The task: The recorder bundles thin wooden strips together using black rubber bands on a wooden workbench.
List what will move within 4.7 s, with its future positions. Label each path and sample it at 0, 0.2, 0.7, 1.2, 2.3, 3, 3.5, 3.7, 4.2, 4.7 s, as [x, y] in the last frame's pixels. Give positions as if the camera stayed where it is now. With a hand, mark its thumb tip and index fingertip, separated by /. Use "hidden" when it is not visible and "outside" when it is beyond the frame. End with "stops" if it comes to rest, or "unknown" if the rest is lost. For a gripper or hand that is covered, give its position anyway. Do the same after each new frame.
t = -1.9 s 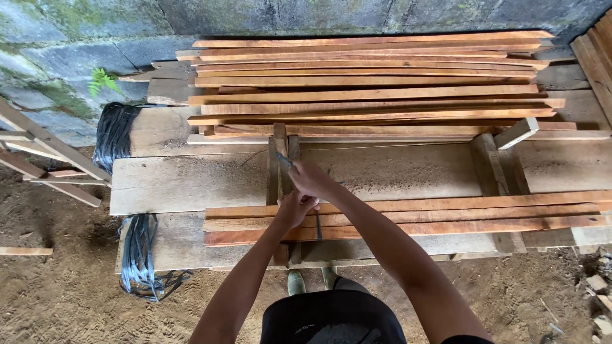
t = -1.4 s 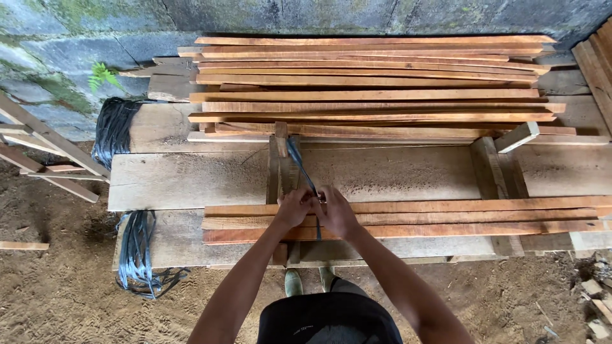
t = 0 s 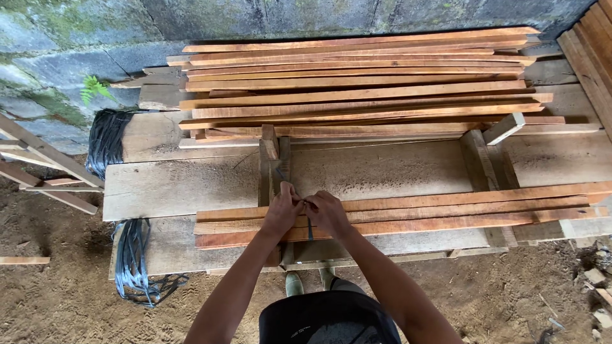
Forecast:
black rubber band: [306, 203] [307, 206] [310, 207] [308, 205] [308, 202] [309, 204] [308, 201] [307, 204] [314, 212] [314, 212]
left hand: [303, 201]/[295, 194] [302, 200]/[296, 194] [303, 203]/[301, 202] [307, 207]/[304, 204] [304, 204]/[301, 204] [306, 203]/[304, 204] [309, 206]/[301, 216] [310, 205]/[301, 216] [300, 201]/[296, 205] [269, 195]/[266, 202]
right hand: [307, 204]/[307, 198] [307, 201]/[307, 199] [307, 206]/[312, 207] [306, 200]/[313, 205] [310, 193]/[312, 190] [313, 192]/[314, 190] [305, 177]/[311, 178] [299, 179]/[304, 182] [305, 173]/[311, 175] [314, 190]/[323, 198]

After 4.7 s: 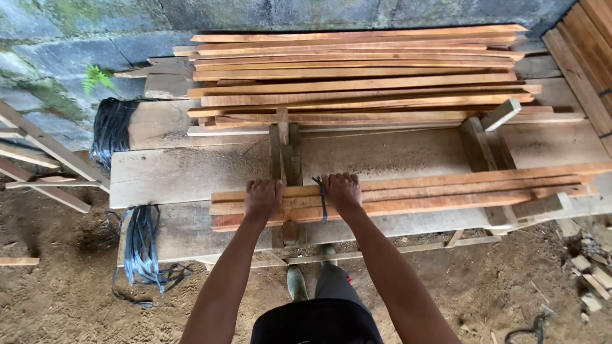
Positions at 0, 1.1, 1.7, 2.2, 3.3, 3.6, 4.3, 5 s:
black rubber band: hidden hidden hidden hidden [183, 230] [176, 237] [248, 243] [333, 251]
left hand: [279, 183]/[276, 190] [284, 219]/[272, 190] [283, 246]/[280, 208] [248, 234]/[254, 226] [173, 220]/[176, 223] [167, 228]/[173, 226] [252, 265]/[253, 254] [350, 253]/[356, 247]
right hand: [324, 177]/[331, 186] [331, 199]/[342, 180] [281, 201]/[293, 194] [275, 207]/[286, 199] [277, 208]/[286, 203] [277, 209]/[287, 204] [233, 257]/[235, 258] [359, 271]/[354, 285]

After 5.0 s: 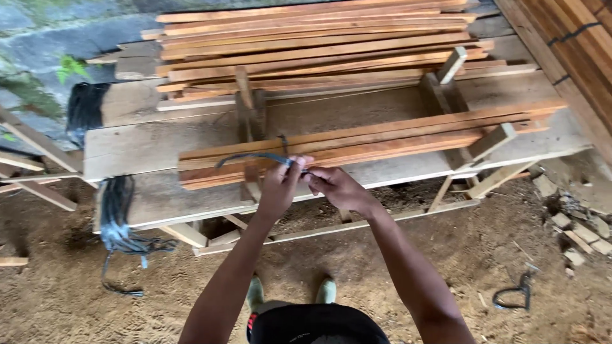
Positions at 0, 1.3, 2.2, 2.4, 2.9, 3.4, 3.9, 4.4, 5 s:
black rubber band: [287, 162] [308, 92] [370, 78] [389, 79] [437, 80] [441, 79] [452, 84] [453, 83] [420, 112]
left hand: [301, 160]/[308, 159] [275, 85]/[285, 93] [343, 77]/[351, 83] [376, 74]/[379, 81] [439, 81]/[425, 86] [452, 77]/[445, 86] [455, 84]/[449, 91] [429, 98]/[418, 100] [430, 166]/[433, 158]
right hand: [312, 179]/[309, 193] [407, 95]/[403, 92] [457, 90]/[452, 84] [469, 93]/[461, 83] [464, 82]/[452, 73] [458, 80]/[447, 79] [464, 79]/[456, 81] [457, 83]/[451, 85] [420, 111]/[415, 111]

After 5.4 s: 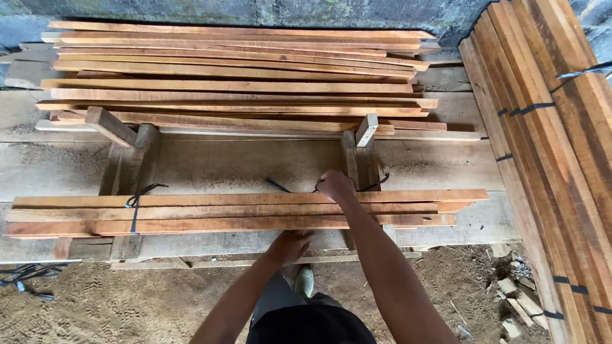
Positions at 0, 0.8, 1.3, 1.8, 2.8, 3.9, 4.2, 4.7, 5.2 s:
black rubber band: [320, 183] [354, 188] [356, 190] [353, 189] [326, 207] [344, 225] [337, 210] [334, 199] [331, 196]
left hand: [309, 246]/[314, 238] [308, 237]/[313, 230] [301, 243]/[310, 236] [302, 246]/[309, 241] [314, 248]/[318, 236] [333, 264]/[336, 259] [346, 255]/[343, 249] [332, 173]/[328, 172] [333, 172]/[329, 171]
right hand: [319, 187]/[321, 182] [318, 175]/[326, 183] [319, 180]/[324, 184] [321, 187]/[324, 188] [331, 242]/[333, 217] [343, 215]/[331, 209] [341, 193]/[339, 179] [338, 175]/[339, 170] [340, 168]/[337, 166]

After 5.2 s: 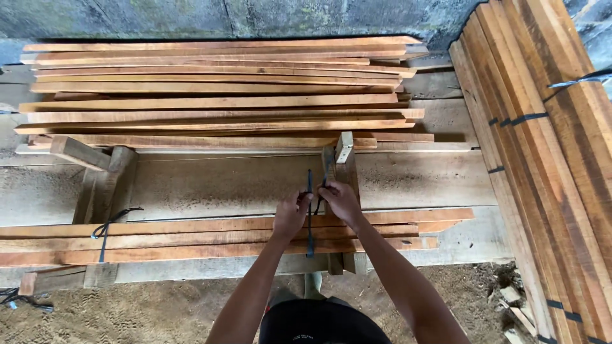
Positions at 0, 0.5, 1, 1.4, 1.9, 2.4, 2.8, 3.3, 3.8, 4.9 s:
left hand: [310, 194]/[307, 192] [315, 202]/[312, 197] [316, 205]/[314, 198] [308, 199]/[310, 202] [312, 201]/[309, 199] [313, 206]/[314, 205] [313, 199]/[311, 215] [309, 193]/[302, 192] [305, 189]/[305, 193] [316, 202]/[313, 197]
right hand: [320, 188]/[319, 185] [320, 196]/[316, 191] [319, 192]/[318, 196] [321, 199]/[325, 202] [324, 199]/[323, 196] [320, 199]/[316, 193] [324, 197]/[321, 191] [325, 193]/[321, 188] [326, 182]/[330, 186] [319, 196]/[319, 193]

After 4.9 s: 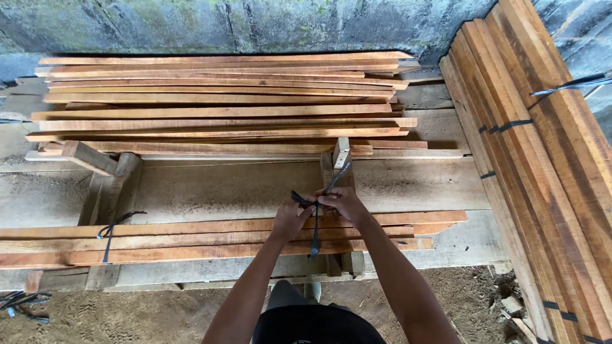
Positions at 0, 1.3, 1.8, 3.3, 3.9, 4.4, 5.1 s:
black rubber band: [317, 212] [315, 213] [314, 216] [313, 220] [313, 221] [317, 221] [326, 230]
left hand: [316, 205]/[312, 201] [310, 197]/[306, 203] [310, 218]/[311, 220] [301, 213]/[308, 221] [302, 209]/[311, 221] [316, 224]/[315, 238] [328, 241]/[322, 246]
right hand: [318, 200]/[318, 197] [318, 190]/[322, 199] [320, 192]/[324, 199] [323, 189]/[326, 194] [318, 178]/[319, 184] [315, 178]/[317, 192] [299, 197]/[306, 207]

